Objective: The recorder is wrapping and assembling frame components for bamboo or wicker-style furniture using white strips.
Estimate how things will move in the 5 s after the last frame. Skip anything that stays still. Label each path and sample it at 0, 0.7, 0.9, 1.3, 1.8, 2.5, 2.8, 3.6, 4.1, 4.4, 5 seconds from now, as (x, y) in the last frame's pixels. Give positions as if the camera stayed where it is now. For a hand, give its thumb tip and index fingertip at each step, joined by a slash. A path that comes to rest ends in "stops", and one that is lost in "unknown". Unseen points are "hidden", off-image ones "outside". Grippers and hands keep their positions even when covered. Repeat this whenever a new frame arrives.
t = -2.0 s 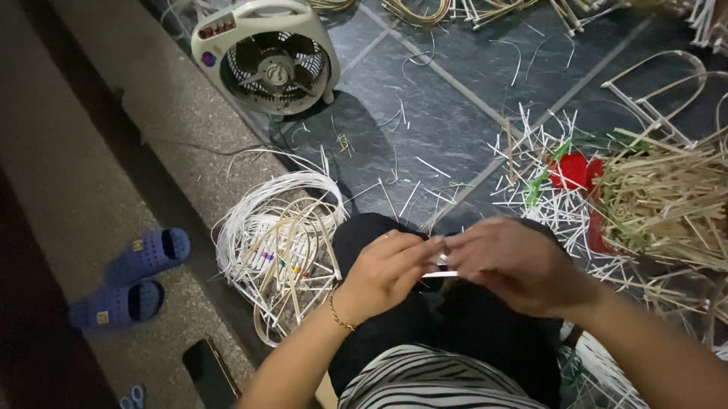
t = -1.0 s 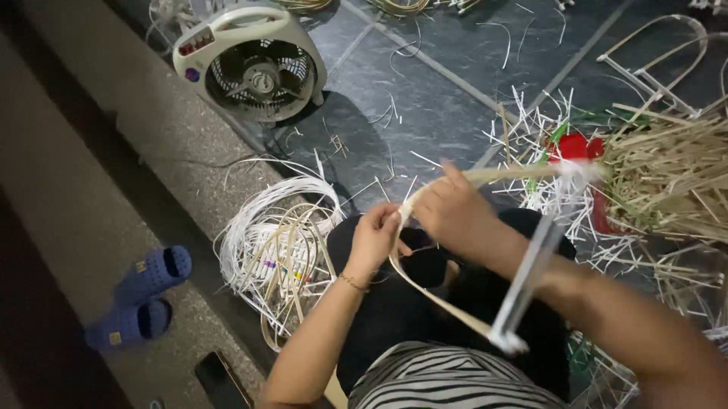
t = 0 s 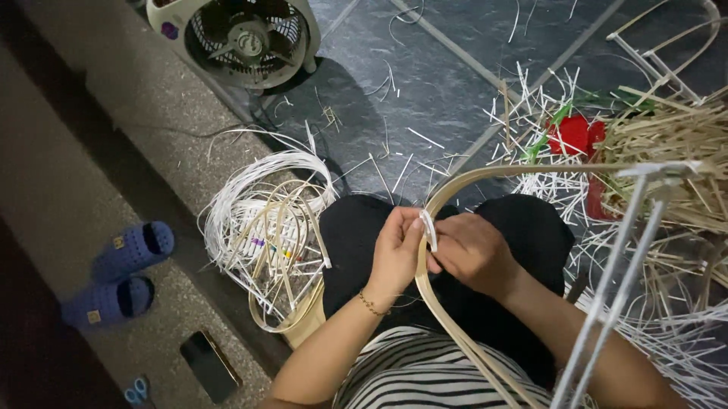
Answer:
U-shaped bamboo frame with white crossbars: (529, 273) (533, 264) (517, 255) (516, 250) (514, 245) (448, 224) (469, 227) (509, 241) (505, 230) (477, 221) (428, 248)
white binding strip: (429, 227) (432, 225) (430, 229) (433, 230) (427, 225) (448, 214) (442, 212) (433, 235) (431, 232) (437, 227) (490, 218)
left hand: (420, 221)/(426, 219) (426, 224)/(433, 223) (426, 224)/(432, 226) (425, 225)/(432, 225) (422, 221)/(427, 224) (417, 218)/(430, 227) (417, 223)/(431, 220) (422, 230)/(438, 227) (426, 229)/(441, 228) (424, 226)/(439, 237) (440, 245)/(454, 249)
right hand: (434, 248)/(432, 236) (442, 244)/(436, 234) (454, 226)/(452, 207) (437, 223)/(444, 213) (452, 222)/(448, 209) (447, 247)/(431, 241) (437, 236)/(431, 230) (435, 251)/(428, 239) (437, 248)/(434, 237) (450, 234)/(443, 211) (530, 197)/(537, 195)

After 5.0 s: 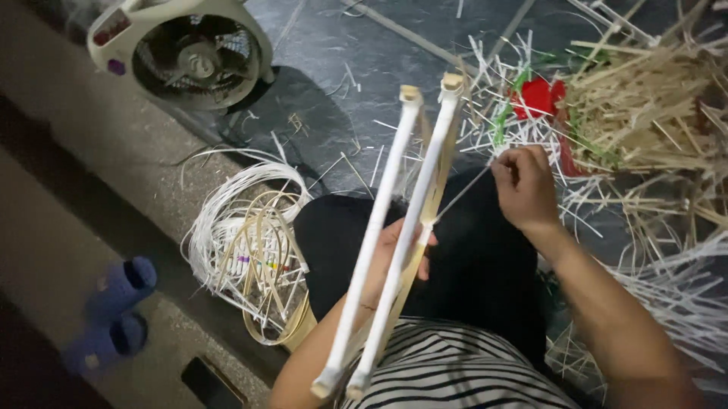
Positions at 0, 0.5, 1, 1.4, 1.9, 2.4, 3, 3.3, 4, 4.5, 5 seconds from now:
U-shaped bamboo frame with white crossbars: (404, 233) (402, 194) (417, 143) (440, 164) (417, 149) (401, 118) (386, 210) (428, 173) (447, 241) (434, 243) (432, 247)
white binding strip: (461, 193) (507, 204) (502, 204) (542, 192) (483, 215) (375, 194) (332, 238) (404, 215) hidden hidden (390, 249)
white binding strip: hidden hidden hidden hidden hidden hidden hidden (482, 170) (474, 217) (533, 208) (454, 322)
large green-handled scissors: hidden hidden (560, 274) (555, 290) (534, 257) hidden hidden hidden hidden hidden hidden
left hand: (415, 228)/(429, 229) (460, 225)/(473, 238) (462, 223)/(473, 225) (502, 216)/(514, 211) (482, 210)/(491, 204) (356, 176)/(375, 189) (346, 243)/(346, 235) (425, 220)/(416, 206) (415, 235)/(419, 229) (412, 239)/(408, 252) (421, 259)/(422, 240)
right hand: (495, 164)/(502, 162) (571, 213)/(577, 208) (551, 288)/(554, 285) (548, 279)/(541, 272) (506, 276)/(529, 254) (524, 324)/(526, 319) (521, 200)/(520, 207) (518, 196)/(512, 195) (581, 212)/(570, 209) (483, 242)/(477, 232) (434, 261)/(431, 257)

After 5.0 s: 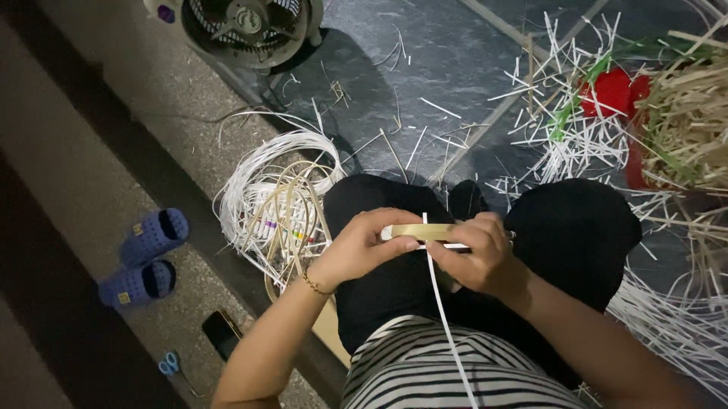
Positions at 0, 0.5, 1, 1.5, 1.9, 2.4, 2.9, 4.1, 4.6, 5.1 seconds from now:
U-shaped bamboo frame with white crossbars: (432, 236) (430, 236) (446, 242) (431, 233) (447, 237) (444, 242) (443, 235) (443, 239) (452, 244) (488, 211)
white binding strip: (444, 318) (440, 319) (435, 131) (413, 269) (471, 328) (411, 160) (435, 272) (427, 247) (430, 192) (432, 208)
left hand: (417, 248)/(422, 228) (416, 243)/(420, 226) (415, 252)/(422, 235) (414, 238)/(421, 223) (421, 244)/(425, 228) (416, 257)/(422, 232) (417, 244)/(422, 230) (422, 250)/(424, 235) (417, 249)/(433, 221) (399, 205)/(415, 203)
right hand: (433, 251)/(429, 247) (428, 249)/(423, 249) (420, 193)/(428, 199) (437, 250)/(432, 236) (427, 296)/(433, 284) (411, 202)/(418, 216) (431, 267)/(421, 264) (432, 277)/(436, 269) (421, 214)/(436, 226) (452, 222)/(438, 217)

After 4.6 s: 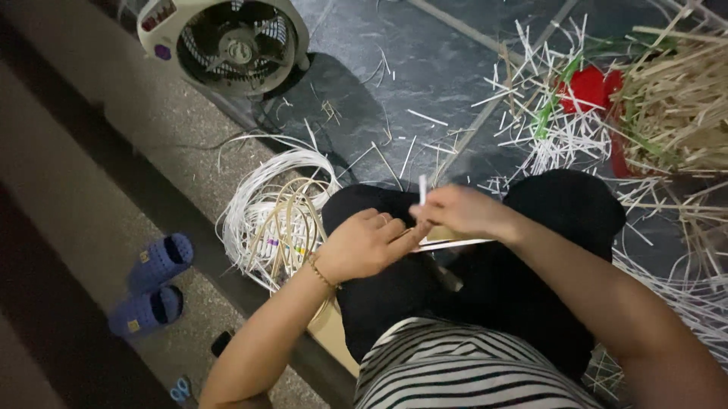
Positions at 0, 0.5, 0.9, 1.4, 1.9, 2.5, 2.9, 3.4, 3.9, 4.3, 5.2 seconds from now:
U-shaped bamboo frame with white crossbars: (446, 244) (480, 210) (498, 202) (504, 191) (529, 199) (506, 186) (522, 200) (514, 200) (520, 200) (530, 199) (441, 179)
white binding strip: hidden (390, 247) (397, 246) (413, 250) (418, 251) (416, 251) (417, 253) (419, 255) stops
white binding strip: (423, 195) (426, 211) (428, 212) (428, 197) (435, 199) (430, 205) (423, 212) (424, 216) (429, 219) (427, 216) (440, 214)
left hand: (412, 251)/(426, 222) (393, 209)/(409, 206) (394, 207)/(412, 204) (407, 209)/(425, 207) (415, 212)/(432, 209) (412, 212)/(431, 211) (416, 214)/(433, 215) (417, 215)/(435, 218) (421, 217)/(438, 217) (422, 216)/(441, 218) (427, 219)/(441, 219)
right hand: (415, 217)/(431, 228) (446, 223)/(433, 219) (452, 235)/(435, 234) (436, 200)/(434, 197) (434, 204)/(438, 204) (432, 210)/(438, 194) (435, 212)/(434, 204) (435, 217)/(434, 207) (439, 220)/(439, 210) (439, 218)/(438, 207) (464, 209)/(460, 204)

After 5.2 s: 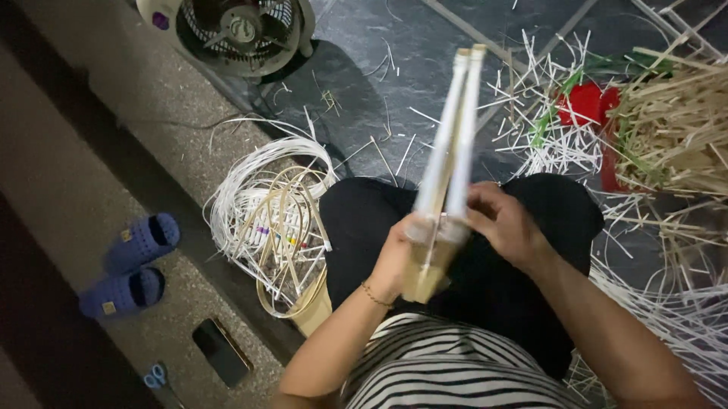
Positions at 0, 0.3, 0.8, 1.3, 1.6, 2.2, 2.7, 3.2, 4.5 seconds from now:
U-shaped bamboo frame with white crossbars: (444, 182) (415, 178) (467, 193) (496, 194) (445, 179) (409, 189) (398, 191) (404, 191) (389, 191)
white binding strip: (442, 217) (446, 216) (442, 219) (443, 220) (443, 216) (444, 208) (449, 207) (444, 210) (446, 231)
left hand: (427, 221)/(440, 221) (426, 220)/(440, 229) (430, 216)/(441, 230) (432, 213)/(444, 226) (429, 212)/(441, 224) (422, 220)/(438, 230) (423, 222)/(441, 232) (424, 218)/(442, 231) (426, 226)/(438, 237)
right hand: (465, 213)/(461, 209) (461, 215)/(458, 213) (452, 231)/(448, 216) (447, 216)/(454, 213) (445, 214)/(440, 204) (442, 217)/(439, 219) (447, 215)/(449, 220) (446, 214)/(447, 221) (457, 233)/(453, 230)

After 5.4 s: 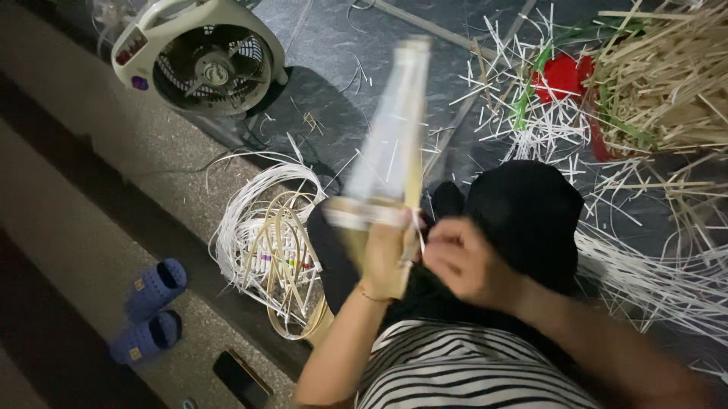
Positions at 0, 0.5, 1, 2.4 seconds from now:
U-shaped bamboo frame with white crossbars: (387, 176) (391, 170) (458, 113) (577, 162)
white binding strip: (421, 240) (447, 235) (486, 232) (550, 257)
left hand: (407, 212)/(421, 217) (443, 213)/(448, 222) (486, 186)/(498, 197) (495, 234)/(498, 202)
right hand: (435, 253)/(429, 240) (464, 258)/(458, 261) (549, 308)/(556, 298) (544, 305)/(564, 287)

